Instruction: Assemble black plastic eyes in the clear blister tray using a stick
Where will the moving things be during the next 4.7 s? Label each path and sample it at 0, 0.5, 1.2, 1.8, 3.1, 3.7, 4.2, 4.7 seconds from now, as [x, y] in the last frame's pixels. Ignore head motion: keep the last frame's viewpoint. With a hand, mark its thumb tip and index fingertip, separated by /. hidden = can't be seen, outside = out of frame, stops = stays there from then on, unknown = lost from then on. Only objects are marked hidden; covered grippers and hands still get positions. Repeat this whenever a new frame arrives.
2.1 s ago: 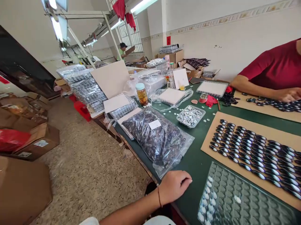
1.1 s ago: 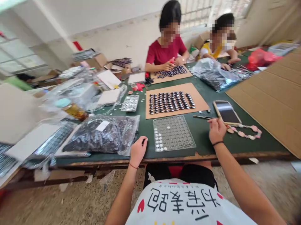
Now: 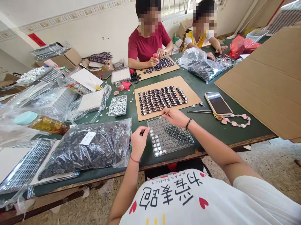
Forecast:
thin wooden stick: [164, 114] [165, 112] [168, 111] [182, 103] [169, 118] [165, 110] [176, 88] [179, 79]
handful of black plastic eyes: [142, 133] hidden hidden hidden [155, 121] [156, 119] [156, 124] [152, 122]
left hand: [148, 130]/[148, 132] [158, 115]/[155, 114] [153, 113]/[154, 115] [123, 104]/[125, 108] [162, 119]/[163, 117] [162, 116]/[160, 113] [158, 118]/[158, 116] [153, 115]/[156, 114]
right hand: [165, 115]/[164, 116] [163, 114]/[162, 113] [168, 108]/[168, 111] [178, 102]/[178, 106] [165, 118]/[164, 121] [163, 114]/[163, 115] [174, 91]/[172, 90] [179, 82]/[179, 83]

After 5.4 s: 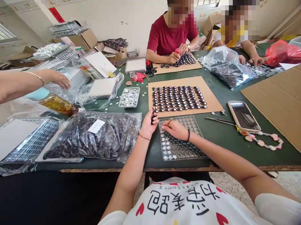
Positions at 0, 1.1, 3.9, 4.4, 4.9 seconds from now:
thin wooden stick: [168, 124] [180, 125] hidden [195, 122] [145, 78]
handful of black plastic eyes: [153, 117] hidden hidden [143, 112] [162, 123]
left hand: [152, 108]/[154, 109] [170, 122]/[169, 125] unknown
right hand: [162, 127]/[163, 130] [176, 127]/[174, 126] unknown

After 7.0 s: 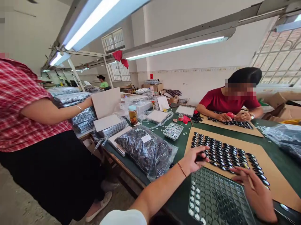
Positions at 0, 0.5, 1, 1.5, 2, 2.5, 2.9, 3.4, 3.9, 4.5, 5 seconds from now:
thin wooden stick: [250, 181] [238, 183] [241, 183] [256, 185] [251, 185] [244, 185] [245, 188] [235, 176] [279, 168] [294, 192] hidden
handful of black plastic eyes: [201, 157] [212, 175] [213, 172] [217, 173] [219, 173] [219, 173] [218, 173] [219, 174] [213, 175] hidden hidden
black oval plastic eye: hidden hidden hidden hidden hidden hidden hidden hidden [263, 166] [286, 195] [282, 193]
left hand: [205, 148]/[208, 148] [218, 166]/[220, 165] [220, 165]/[220, 165] [229, 181]/[226, 180] [229, 182]/[226, 176] [230, 181]/[229, 176] [225, 176]/[228, 176] [227, 177]/[229, 175] [219, 177]/[218, 169] [219, 168]/[221, 175] [218, 170]/[218, 173]
right hand: [241, 173]/[236, 169] [225, 180]/[224, 176] [235, 177]/[228, 170] [245, 177]/[241, 180] [243, 178]/[239, 183] [237, 179]/[235, 182] [235, 180]/[234, 183] [226, 176]/[224, 175] [265, 171]/[262, 168] [289, 199]/[289, 200] unknown

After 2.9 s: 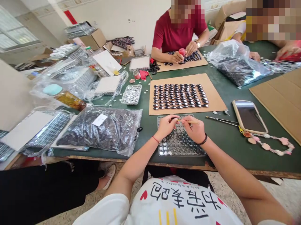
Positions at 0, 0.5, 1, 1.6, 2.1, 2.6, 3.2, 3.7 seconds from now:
thin wooden stick: [189, 122] [184, 114] [210, 91] [217, 102] hidden hidden [185, 125] [175, 146]
handful of black plastic eyes: [172, 119] [173, 120] [169, 123] hidden hidden hidden [166, 116] [165, 116]
black oval plastic eye: hidden hidden [201, 95] [213, 107] stops
left hand: [177, 119]/[179, 117] [178, 119]/[180, 116] [173, 122]/[172, 116] [172, 115]/[175, 119] [173, 117]/[173, 119] [173, 117]/[175, 118] [168, 111]/[168, 112] [169, 110]/[169, 112]
right hand: [182, 120]/[182, 122] [178, 119]/[177, 118] [202, 98]/[201, 97] [214, 108]/[214, 108] unknown

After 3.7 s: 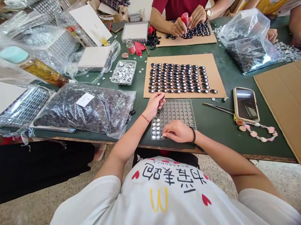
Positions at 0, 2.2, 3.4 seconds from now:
handful of black plastic eyes: [160, 100] [139, 94] [162, 102]
left hand: [165, 93]/[165, 95] [138, 81]/[144, 83] [171, 101]/[172, 101]

